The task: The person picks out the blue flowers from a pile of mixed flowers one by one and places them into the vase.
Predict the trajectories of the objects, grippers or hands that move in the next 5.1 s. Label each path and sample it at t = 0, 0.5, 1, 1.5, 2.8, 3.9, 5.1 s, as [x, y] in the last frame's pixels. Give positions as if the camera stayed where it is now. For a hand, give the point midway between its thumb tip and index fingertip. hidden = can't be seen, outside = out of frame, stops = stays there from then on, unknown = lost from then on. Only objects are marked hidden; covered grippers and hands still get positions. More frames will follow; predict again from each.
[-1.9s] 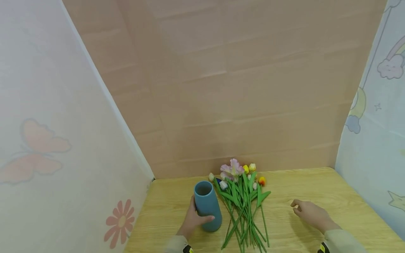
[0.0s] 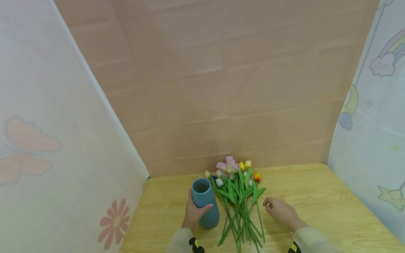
yellow tulip: [244, 188] [244, 188] [251, 180] [280, 176] [284, 195] stops
pale yellow tulip: [246, 186] [246, 186] [246, 186] [246, 186] [246, 188] [246, 166] [294, 193]
right hand: [269, 211] [250, 208] [260, 196] [290, 190] [250, 209] [256, 185] [290, 204]

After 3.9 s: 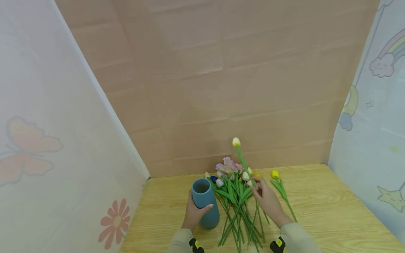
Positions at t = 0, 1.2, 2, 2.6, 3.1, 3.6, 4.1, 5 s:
pale yellow tulip: [245, 167] [293, 193] stops
pink-purple lily: [228, 169] [228, 169] [229, 169] [228, 171] [259, 158] [285, 177] stops
right hand: [256, 185] [290, 205] [245, 200] [256, 197] [290, 191] [312, 206] [299, 212] [245, 208]

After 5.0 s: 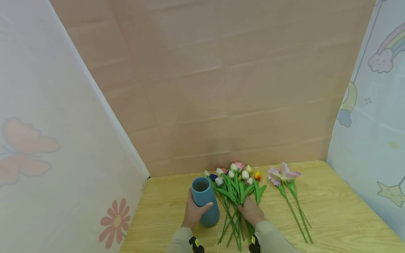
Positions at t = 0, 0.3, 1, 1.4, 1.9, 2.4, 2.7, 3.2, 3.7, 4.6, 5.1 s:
white tulip: [242, 195] [243, 195] [252, 177] [281, 171] [305, 195] [302, 194] [305, 197] stops
orange-red tulip: [258, 197] [258, 197] [258, 197] [258, 197] [258, 197] [258, 197] [258, 197] [259, 197] [265, 195] [265, 176] [284, 161]
right hand: [245, 205] [248, 206] [258, 188] [289, 185] [312, 204] [308, 202] [280, 199] [258, 213] [275, 210] [276, 190] [299, 186]

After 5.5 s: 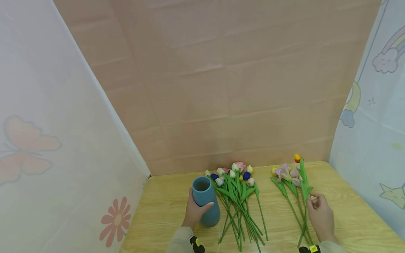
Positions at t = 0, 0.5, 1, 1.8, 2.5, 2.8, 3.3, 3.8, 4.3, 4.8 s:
orange-red tulip: [306, 184] [307, 194] [308, 193] [319, 198] stops
white tulip: [239, 188] [239, 188] [239, 188] [240, 188] [244, 185] [246, 171] [279, 158] [304, 183] [304, 190] [297, 193]
right hand: [316, 199] [316, 214] [312, 205] [250, 206] [253, 199] [259, 186] [290, 177] [314, 197] [313, 209] [306, 213]

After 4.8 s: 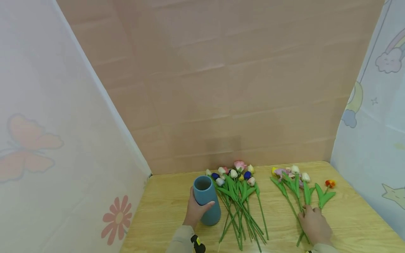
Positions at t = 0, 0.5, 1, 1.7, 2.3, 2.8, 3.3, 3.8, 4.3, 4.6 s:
pale pink tulip: [234, 189] [234, 189] [234, 189] [240, 187] [273, 169] [293, 191] [292, 195] [290, 196] [283, 196] [283, 196]
right hand: [307, 213] [277, 202] [247, 213] [253, 202] [288, 190] [307, 210] [313, 218] [301, 214] [256, 213] [249, 214]

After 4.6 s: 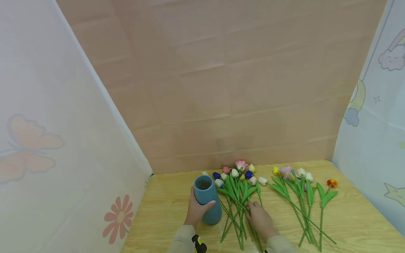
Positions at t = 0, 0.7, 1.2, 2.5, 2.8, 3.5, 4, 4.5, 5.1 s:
light blue tulip: [234, 198] [236, 193] [257, 176] [289, 193] stops
pale pink tulip: [245, 199] [245, 199] [245, 199] [245, 199] [245, 199] [245, 200] [247, 196] [265, 192] [287, 179]
right hand: [250, 214] [250, 209] [270, 194] [304, 208] [278, 205] [241, 215] [250, 207] [275, 203] [295, 193]

